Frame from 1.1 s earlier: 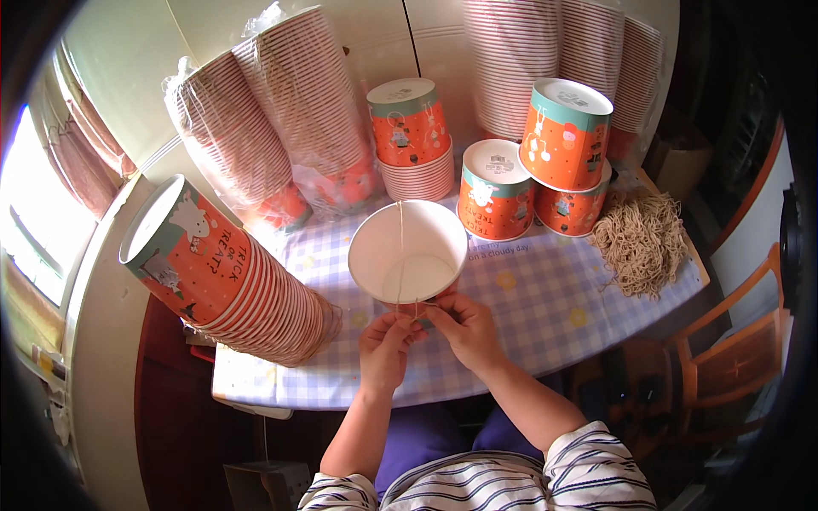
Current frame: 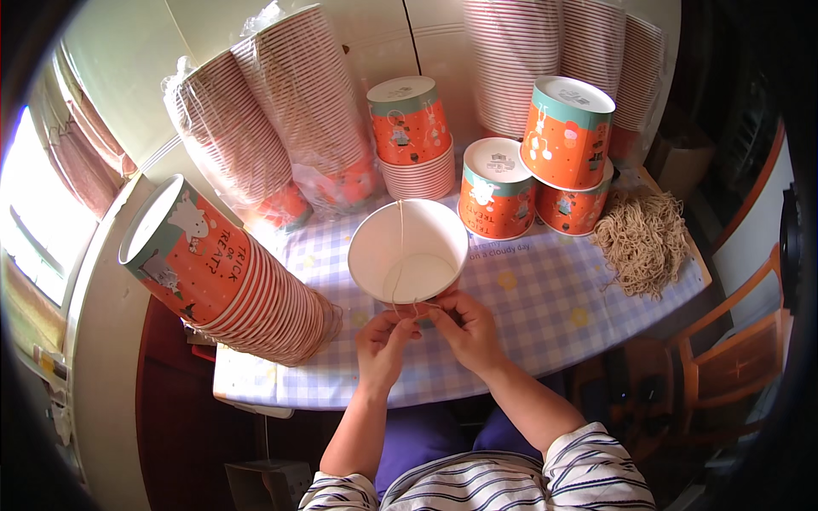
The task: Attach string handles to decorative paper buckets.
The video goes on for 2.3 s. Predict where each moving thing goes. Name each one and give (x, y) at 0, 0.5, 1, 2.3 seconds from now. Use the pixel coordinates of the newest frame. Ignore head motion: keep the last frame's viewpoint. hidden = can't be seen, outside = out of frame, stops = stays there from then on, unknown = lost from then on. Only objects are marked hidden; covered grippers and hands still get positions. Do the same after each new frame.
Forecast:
tan string handle: (400, 266) (402, 266) (394, 267) (379, 258)

